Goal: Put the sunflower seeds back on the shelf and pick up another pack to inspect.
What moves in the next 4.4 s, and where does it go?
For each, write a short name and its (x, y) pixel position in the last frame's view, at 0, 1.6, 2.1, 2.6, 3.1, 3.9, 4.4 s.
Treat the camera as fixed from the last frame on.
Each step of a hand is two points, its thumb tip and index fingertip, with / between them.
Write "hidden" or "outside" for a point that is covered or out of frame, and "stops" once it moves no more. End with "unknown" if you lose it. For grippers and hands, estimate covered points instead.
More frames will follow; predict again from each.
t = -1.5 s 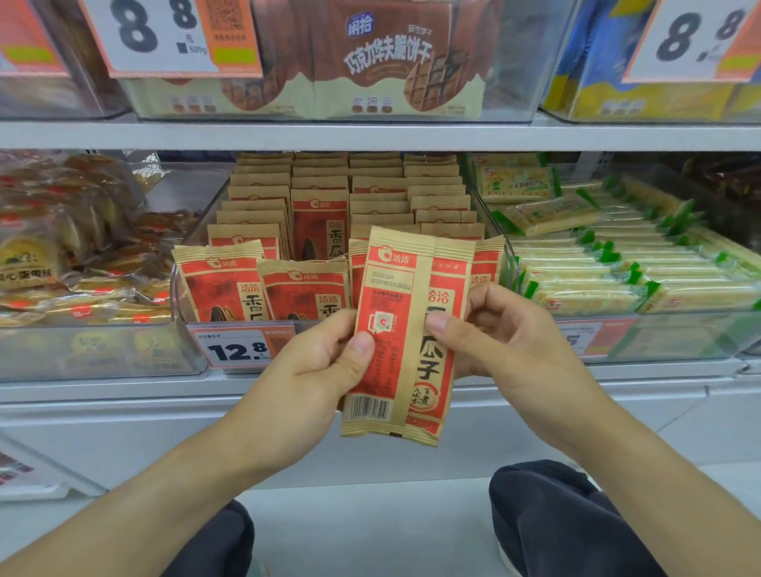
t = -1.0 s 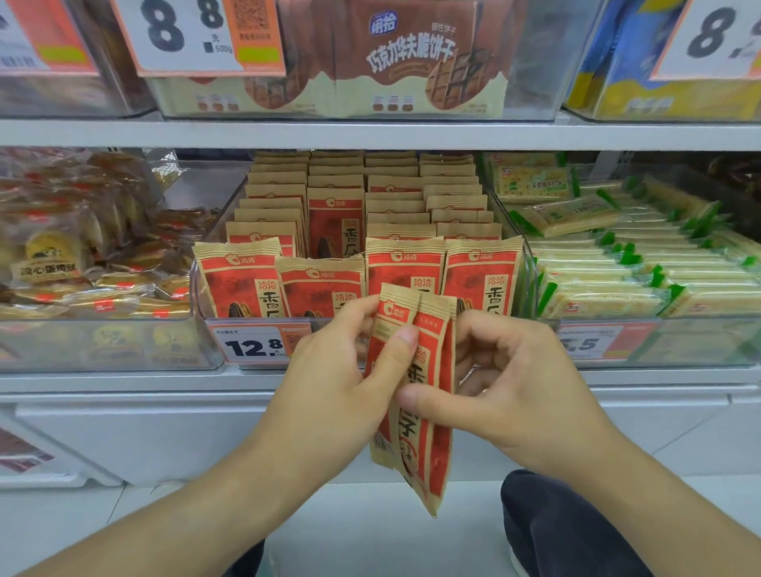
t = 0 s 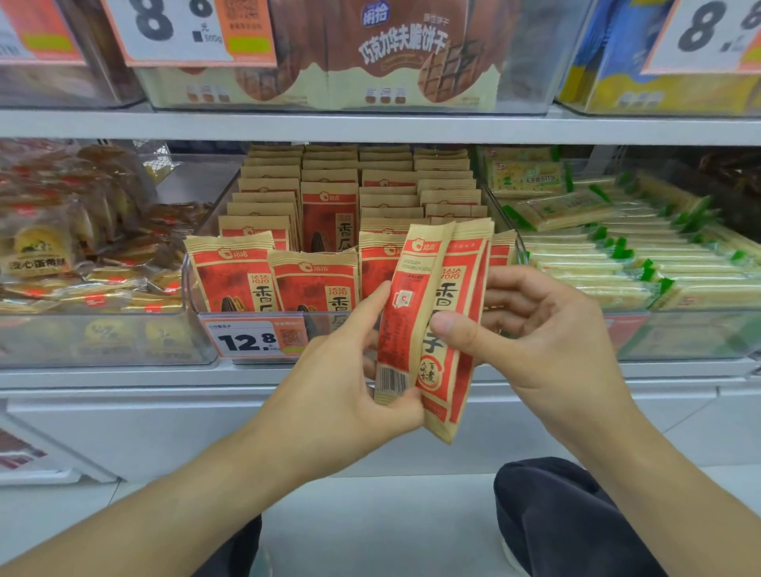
red and tan sunflower seed pack: (433, 326) (382, 194) (310, 207) (319, 206) (310, 227) hidden hidden
left hand: (432, 393)/(431, 287) (293, 276)/(305, 255) (300, 279)/(303, 282) (298, 277)/(305, 278) (296, 276)/(306, 271) (301, 230)/(308, 214) (306, 240)/(315, 253)
right hand: (447, 326)/(455, 280) (422, 211)/(402, 159) (336, 187)/(310, 163) (333, 181)/(322, 184) (315, 204)/(312, 216) (307, 228)/(314, 245) (349, 203)/(328, 195)

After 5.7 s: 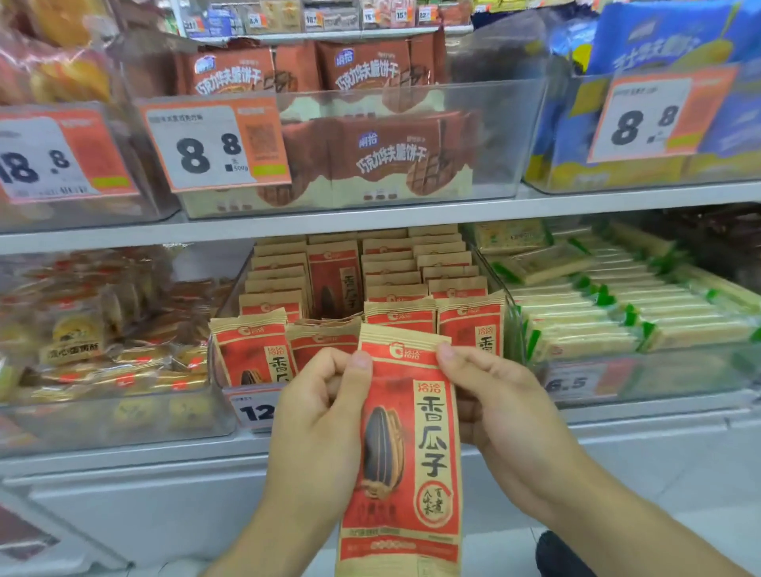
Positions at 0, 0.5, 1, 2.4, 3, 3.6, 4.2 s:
red and tan sunflower seed pack: (402, 452) (405, 401) (427, 339) (442, 463) (397, 428) (434, 352) (439, 347)
left hand: (369, 351)/(378, 385) (346, 338)/(363, 359) (397, 380)/(396, 356) (416, 381)/(426, 424) (367, 349)/(382, 385) (435, 418)/(431, 432) (428, 410)/(427, 426)
right hand: (436, 347)/(407, 372) (427, 422)/(407, 409) (457, 435)/(435, 351) (431, 376)/(403, 455) (420, 450)/(397, 382) (446, 412)/(440, 330) (437, 426)/(462, 309)

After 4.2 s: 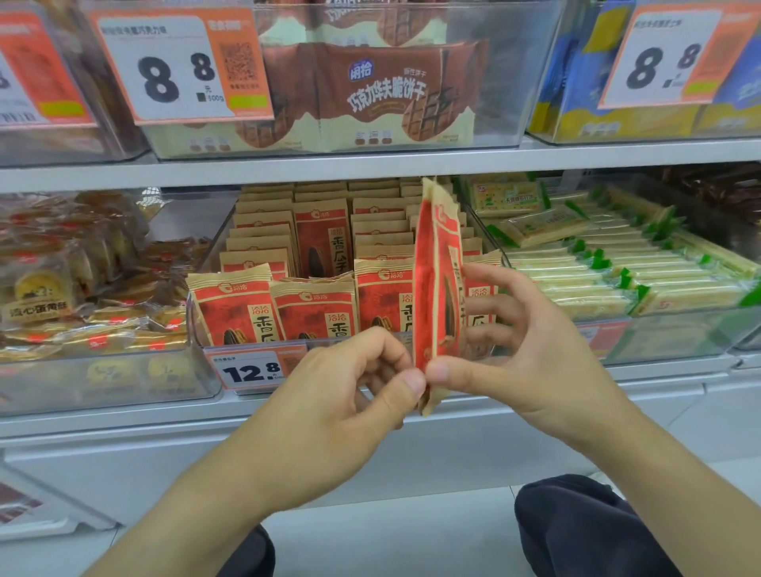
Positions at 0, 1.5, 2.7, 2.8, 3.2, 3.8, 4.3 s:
red and tan sunflower seed pack: (438, 295) (420, 399) (371, 357) (371, 357) (368, 359) (433, 339) (435, 350)
left hand: (422, 365)/(420, 381) (438, 331)/(419, 293) unknown
right hand: (431, 381)/(458, 265) (415, 376)/(407, 342) (390, 477)/(374, 343) (395, 475)/(373, 334) (397, 420)/(378, 330) (418, 381)/(437, 330) (422, 402)/(431, 316)

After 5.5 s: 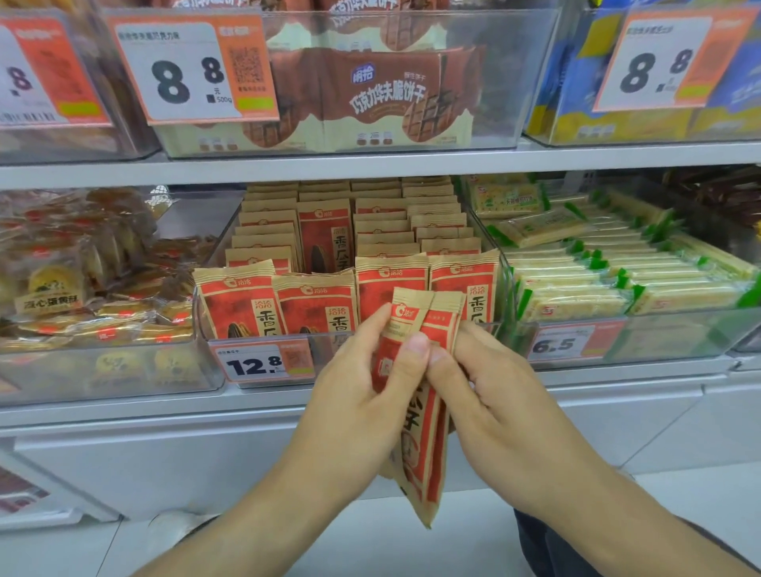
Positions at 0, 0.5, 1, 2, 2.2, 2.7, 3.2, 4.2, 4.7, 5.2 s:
red and tan sunflower seed pack: (419, 400) (415, 407) (429, 375) (419, 337) (418, 341) (424, 392) (335, 207) (304, 240) (303, 256) (320, 265)
left hand: (433, 333)/(445, 300) (394, 326)/(422, 305) (447, 356)/(409, 284) (446, 427)/(426, 283) (422, 432)/(451, 350) (397, 441)/(416, 386) (315, 312)/(307, 277) (301, 304)/(311, 278) (302, 302)/(313, 275) (302, 288)/(312, 275)
right hand: (427, 341)/(390, 326) (412, 348)/(389, 365) (456, 316)/(429, 326) (448, 322)/(427, 283) (438, 364)/(461, 278) (425, 431)/(410, 400) (391, 234)/(369, 190) (335, 220)/(319, 208) (321, 234)/(298, 237) (325, 253)/(330, 247)

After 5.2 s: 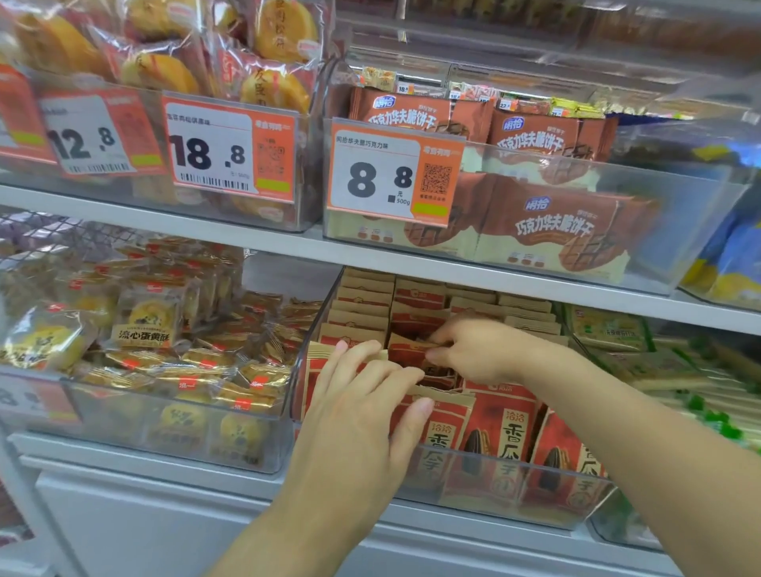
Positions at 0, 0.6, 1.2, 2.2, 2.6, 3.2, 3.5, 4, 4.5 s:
red and tan sunflower seed pack: (416, 324) (414, 322) (435, 336) (513, 474) (522, 499) (557, 406) (566, 417) (643, 490) outside
left hand: (424, 394)/(424, 376) (410, 394)/(420, 366) (414, 379)/(390, 318) (486, 396)/(504, 390) (489, 398)/(509, 433) (547, 431)/(531, 403) (557, 460)/(538, 418) (640, 473)/(634, 445) outside
right hand: (424, 348)/(423, 340) (450, 333)/(432, 301) (486, 351)/(466, 313) (564, 369)/(534, 376) (579, 418)/(535, 429) (599, 490)/(567, 415) (600, 528)/(578, 425) (680, 536)/(676, 418) outside/(706, 544)

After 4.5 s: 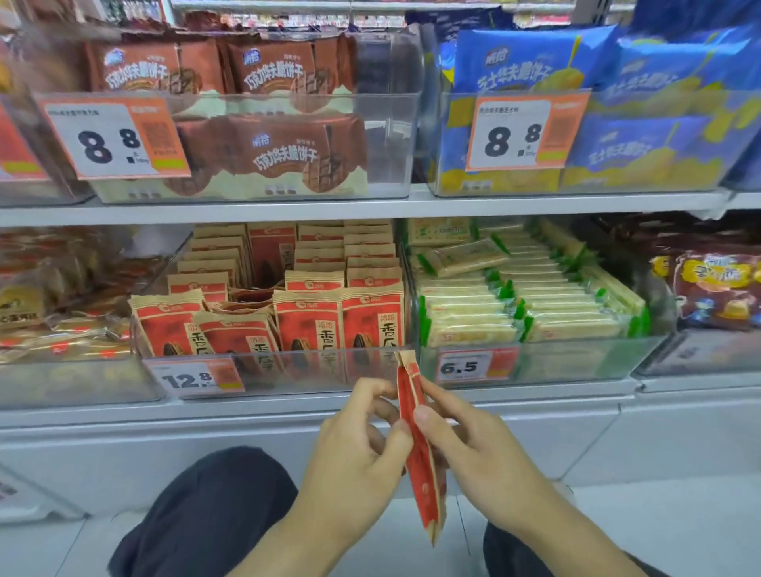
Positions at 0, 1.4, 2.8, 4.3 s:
red and tan sunflower seed pack: (422, 445) (248, 511) (339, 506) outside
left hand: (408, 409)/(408, 397) (229, 466)/(220, 482) (295, 526)/(304, 550) (340, 508)/(346, 504)
right hand: (416, 402)/(394, 374) (241, 517)/(267, 507) (340, 531)/(348, 506) (346, 509)/(327, 544)

